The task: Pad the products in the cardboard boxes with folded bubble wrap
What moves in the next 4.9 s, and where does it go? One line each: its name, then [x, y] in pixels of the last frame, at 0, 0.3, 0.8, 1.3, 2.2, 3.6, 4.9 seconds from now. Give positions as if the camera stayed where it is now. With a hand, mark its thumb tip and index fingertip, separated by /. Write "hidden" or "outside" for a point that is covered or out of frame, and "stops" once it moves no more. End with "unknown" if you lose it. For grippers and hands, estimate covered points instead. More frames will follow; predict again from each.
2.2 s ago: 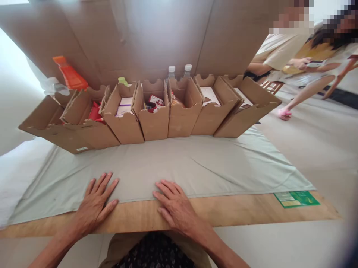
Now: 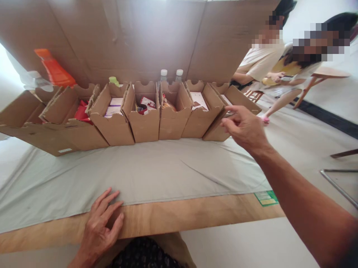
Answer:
right hand: [223, 119]/[223, 107] [206, 118]/[201, 114] [201, 119]/[198, 110] [179, 117]/[175, 118] [149, 121]/[145, 112] [122, 119]/[118, 118] [154, 198]/[146, 197]

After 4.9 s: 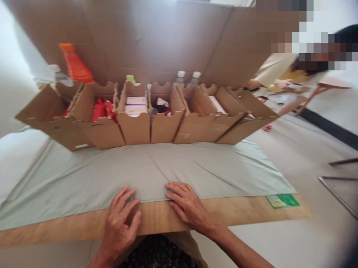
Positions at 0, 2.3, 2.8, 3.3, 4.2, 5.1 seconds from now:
cardboard box holding a white carton with brown squares: [250, 118] hidden hidden [217, 133] stops
left hand: [135, 209]/[140, 203] [137, 205]/[142, 199] [136, 206]/[143, 203] [163, 204]/[169, 188] [188, 173]/[187, 152] [100, 207]/[107, 198]

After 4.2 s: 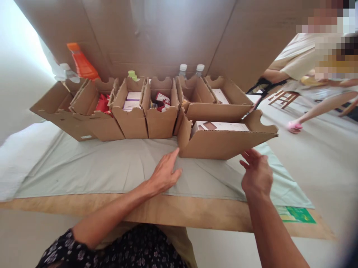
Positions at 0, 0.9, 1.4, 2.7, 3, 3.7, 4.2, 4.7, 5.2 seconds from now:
bubble wrap sheet: [22, 153] [22, 153] [22, 153] [111, 173] [152, 183] [160, 186] [165, 185] [156, 190] [152, 189]
left hand: [178, 169]/[180, 148] [93, 191]/[99, 184] [54, 188]/[61, 182] [140, 206]/[144, 207] [105, 184]/[111, 183] [141, 181]/[146, 169] [134, 169]/[140, 160] [126, 157]/[126, 158] [114, 167]/[114, 166]
right hand: [263, 153]/[247, 151] [150, 139]/[149, 129] [121, 139]/[117, 130] [121, 186]/[124, 179] [166, 176]/[165, 178] [152, 195]/[148, 180] [221, 219]/[218, 206] [208, 194]/[208, 194] [203, 193]/[204, 182]

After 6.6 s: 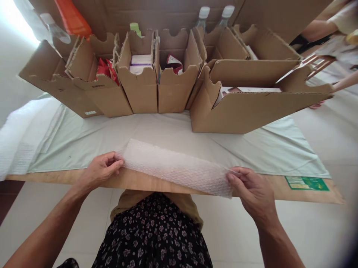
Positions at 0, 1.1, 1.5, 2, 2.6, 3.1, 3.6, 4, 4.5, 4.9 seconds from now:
bubble wrap sheet: [175, 167] [174, 164] [170, 163] [163, 157] [161, 154] [161, 156] [160, 156] [159, 158] [159, 157] [162, 159]
left hand: [124, 161]/[120, 167] [140, 131]/[141, 128] [151, 167]/[162, 159] [163, 193]/[168, 193] [155, 178]/[154, 163] [157, 191]/[159, 183] [152, 177]/[155, 171] [150, 184]/[155, 178] [153, 177]/[154, 168] [152, 165]/[152, 159]
right hand: [228, 173]/[227, 171] [197, 209]/[196, 215] [204, 206]/[199, 198] [184, 190]/[179, 178] [180, 175]/[181, 161] [176, 182]/[169, 181] [171, 186]/[168, 181] [170, 179]/[163, 174] [172, 174]/[166, 170] [171, 176]/[167, 168]

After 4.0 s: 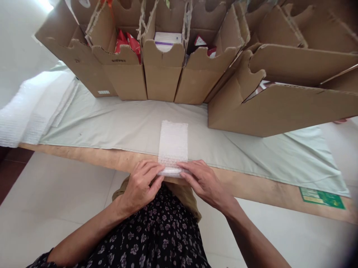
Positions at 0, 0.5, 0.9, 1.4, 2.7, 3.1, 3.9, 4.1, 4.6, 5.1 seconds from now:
bubble wrap sheet: [173, 150] [173, 149] [176, 151] [177, 158] [185, 180] [204, 158] [219, 174] [320, 160] [295, 68] [270, 70]
left hand: [161, 174]/[167, 169] [165, 167]/[167, 158] [164, 155]/[165, 149] [165, 158]/[167, 152] [175, 192]/[182, 179] [147, 154]/[147, 139] [167, 154]/[169, 142] [198, 150]/[202, 138] [206, 145]/[207, 136] [205, 146]/[206, 137]
right hand: [182, 172]/[175, 166] [185, 167]/[179, 163] [183, 169]/[180, 161] [186, 170]/[184, 159] [191, 180]/[189, 167] [208, 157]/[208, 150] [233, 167]/[225, 163] outside/[339, 131] [306, 47]/[304, 58] [270, 73]/[268, 72]

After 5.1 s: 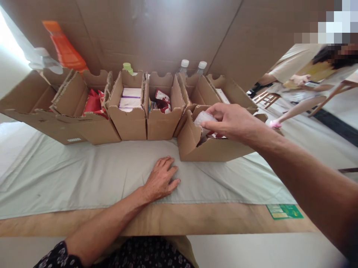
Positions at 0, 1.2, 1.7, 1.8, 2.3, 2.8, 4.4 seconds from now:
cardboard box holding a white carton with brown squares: [218, 141] [218, 141] [218, 141] [231, 142] [280, 143] [194, 172] [173, 172]
bubble wrap sheet: [204, 120] [205, 134] [199, 134] [199, 134] [189, 142] [129, 170] [122, 180]
left hand: [177, 180]/[178, 170] [175, 178]/[177, 169] [193, 170]/[182, 142] [198, 167]/[183, 138] [200, 191]/[187, 152] [145, 213]/[141, 199] unknown
right hand: [204, 124]/[203, 122] [209, 127]/[209, 129] [252, 158]/[259, 145] [241, 154]/[248, 141] [255, 177]/[260, 161] [203, 198]/[203, 188] [188, 199]/[193, 181]

